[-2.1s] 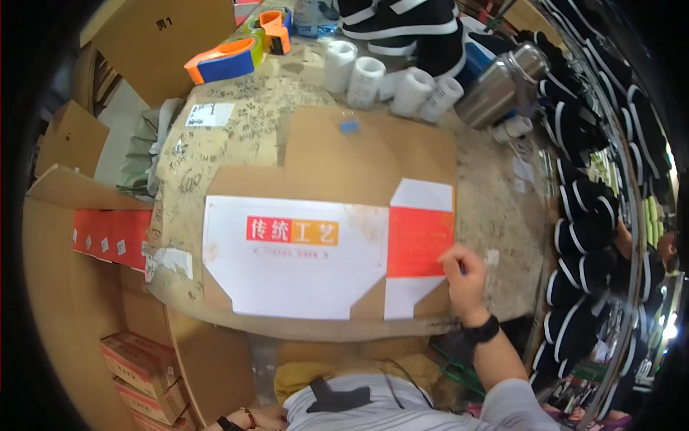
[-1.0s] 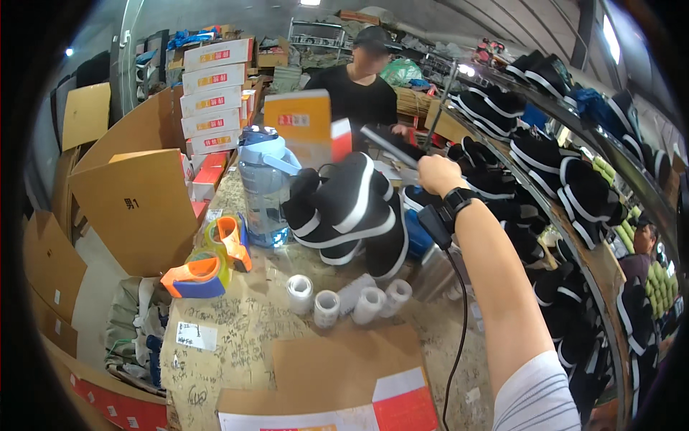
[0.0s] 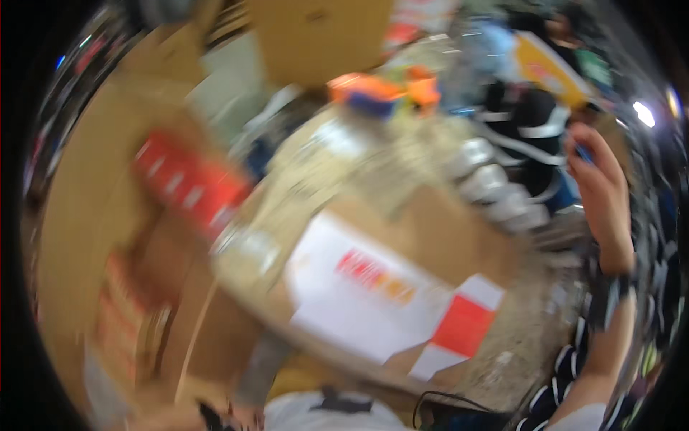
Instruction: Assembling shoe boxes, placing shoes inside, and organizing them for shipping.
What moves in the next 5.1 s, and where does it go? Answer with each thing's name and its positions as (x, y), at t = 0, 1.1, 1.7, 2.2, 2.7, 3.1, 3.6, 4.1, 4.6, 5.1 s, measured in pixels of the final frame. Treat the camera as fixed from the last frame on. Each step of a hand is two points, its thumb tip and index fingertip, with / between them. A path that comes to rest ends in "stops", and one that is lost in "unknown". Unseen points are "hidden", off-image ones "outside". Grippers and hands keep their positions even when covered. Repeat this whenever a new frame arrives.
small blue clip: (585, 154) (291, 417) hidden hidden outside outside outside outside hidden hidden
left hand: (250, 411)/(253, 409) outside (159, 368)/(160, 354) (151, 356)/(146, 347) outside outside outside outside outside outside
right hand: (574, 154)/(567, 137) (298, 421)/(289, 416) outside outside/(252, 430) outside outside/(259, 428) outside outside outside outside

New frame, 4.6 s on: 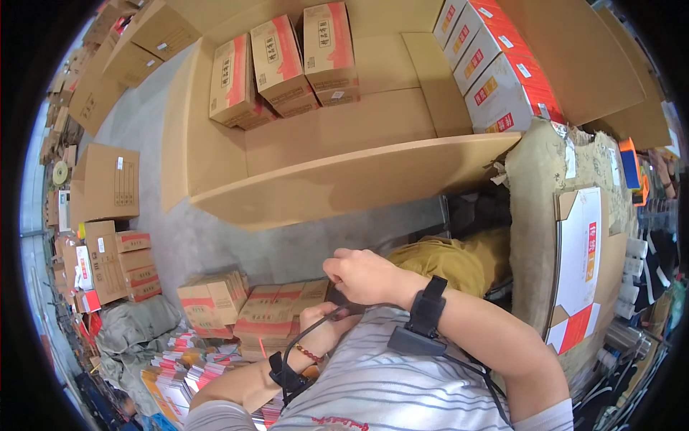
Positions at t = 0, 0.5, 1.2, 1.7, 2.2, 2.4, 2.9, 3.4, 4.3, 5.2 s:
small blue clip: hidden hidden hidden hidden hidden (345, 315) (342, 315) (340, 314) (331, 311) hidden
left hand: (358, 318)/(348, 315) (354, 318)/(328, 301) (349, 323)/(341, 322) (352, 323)/(344, 321) (351, 321)/(344, 320) (350, 321)/(344, 320) (344, 321)/(337, 318) (338, 324)/(332, 319) (326, 322)/(329, 313) (576, 234)/(587, 234)
right hand: (336, 305)/(339, 299) (336, 310)/(342, 308) (331, 291)/(328, 281) (354, 309)/(356, 307) (353, 313)/(349, 309) (353, 317)/(342, 313) (340, 323)/(338, 320) (396, 272)/(384, 243) (462, 294)/(462, 282) (534, 375)/(540, 373)

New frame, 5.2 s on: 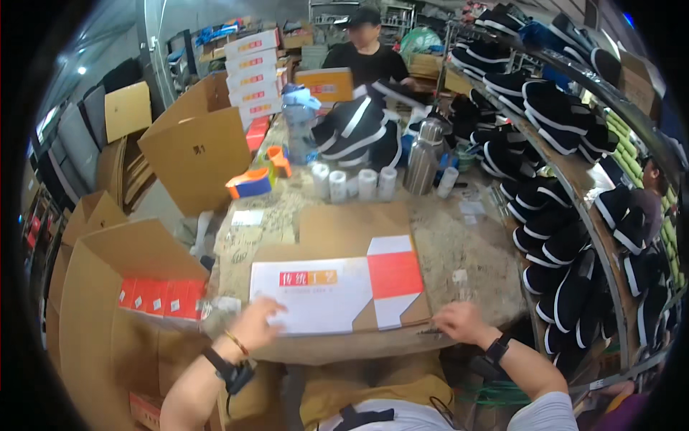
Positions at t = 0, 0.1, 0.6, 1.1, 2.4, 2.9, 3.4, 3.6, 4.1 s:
white, orange and red shoe box: (336, 280) (336, 280) (332, 279) (336, 284) (354, 270) (357, 276) (383, 274) (369, 279) (363, 262)
pair of black shoes with white soles: (622, 219) (622, 219) (622, 219) (622, 219) (622, 219) (622, 219) (625, 208) (611, 191) (498, 252)
left hand: (277, 322)/(278, 306) (283, 329)/(287, 313) (267, 326)/(244, 305) (272, 316)/(247, 296) (292, 270)/(271, 220) (301, 268)/(296, 243) (349, 304)/(346, 263) (340, 300)/(336, 268) (383, 301)/(389, 273)
right hand: (440, 320)/(439, 313) (437, 300)/(435, 291) (395, 319)/(406, 284) (394, 320)/(404, 286) (412, 223)/(411, 220) (392, 249)/(403, 226) (620, 193)/(633, 183) (605, 166)/(614, 178) (496, 240)/(488, 233)

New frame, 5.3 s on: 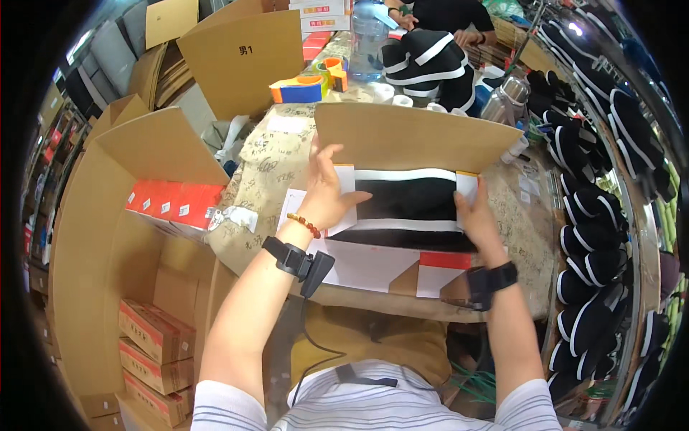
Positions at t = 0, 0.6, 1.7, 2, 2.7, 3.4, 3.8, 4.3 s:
white, orange and red shoe box: (407, 194) (404, 209) (409, 208) (407, 235) (142, 264) (195, 261) stops
white, orange and red shoe box: (371, 267) (371, 267) (371, 267) (371, 267) (371, 267) (375, 231) (377, 217) (402, 196)
left hand: (360, 197)/(340, 152) (364, 244)/(390, 184) (358, 247)/(385, 209) (352, 269)/(314, 215) (166, 288)/(127, 249) (300, 274)/(270, 235) (312, 265)/(274, 210) (312, 136)/(321, 137)
right hand: (459, 195)/(479, 176) (460, 242)/(441, 184) (458, 249)/(474, 224) (472, 272)/(470, 243) (393, 249)/(391, 219) (447, 290)/(471, 252) (448, 288)/(472, 250) (521, 217)/(535, 173)

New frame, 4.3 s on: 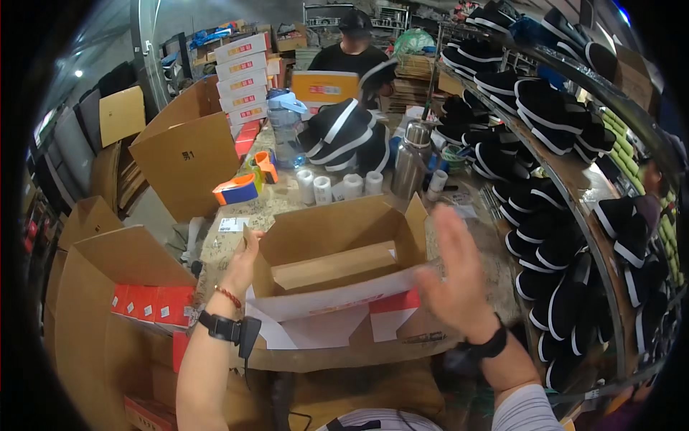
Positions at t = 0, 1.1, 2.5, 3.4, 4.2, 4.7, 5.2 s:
white, orange and red shoe box: (339, 264) (349, 278) (326, 267) (335, 253) (339, 269) (343, 295) (119, 334)
pair of black shoes with white soles: (622, 228) (622, 228) (473, 267) (334, 270) hidden hidden hidden
left hand: (252, 234)/(263, 231) (294, 266)/(283, 240) (401, 307)/(394, 268) (271, 267)/(261, 232) (307, 312)/(316, 256) (306, 320)/(260, 287) (135, 380)/(77, 339)
right hand: (430, 255)/(436, 212) (390, 242)/(403, 228) (473, 264)/(465, 261) (407, 232)/(411, 223) (392, 292)/(361, 244) (434, 275)/(420, 262) (316, 303)/(308, 284)

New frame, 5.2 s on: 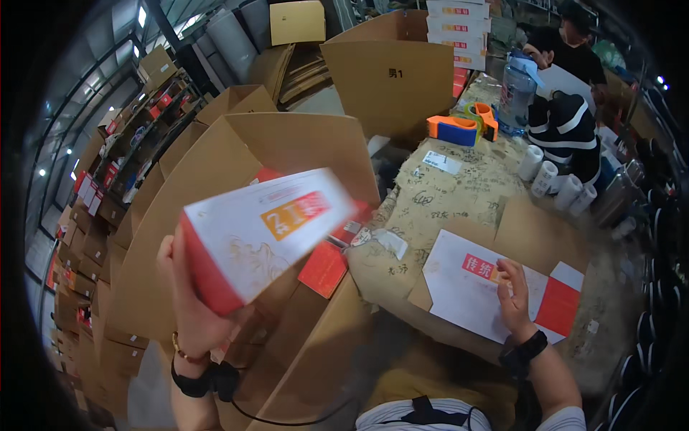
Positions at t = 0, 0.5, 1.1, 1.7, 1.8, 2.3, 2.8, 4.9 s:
white, orange and red shoe box: (264, 237) (295, 247) (299, 252) stops
white, orange and red shoe box: (504, 277) (504, 277) (502, 284) (566, 302) (551, 261) (543, 257) (542, 270) (537, 259)
left hand: (250, 295)/(182, 225) (303, 268)/(281, 240) (420, 315)/(418, 272) (509, 290)/(523, 205) (490, 221)/(493, 199) (497, 255)/(471, 191) (504, 251)/(506, 221) (504, 285)/(523, 282)
right hand: (499, 286)/(500, 262) (479, 295)/(482, 280) (546, 341)/(563, 327) (601, 335)/(602, 304) (631, 320)/(631, 289) (571, 257)/(571, 254) (576, 268)/(593, 241) (612, 296)/(615, 291)

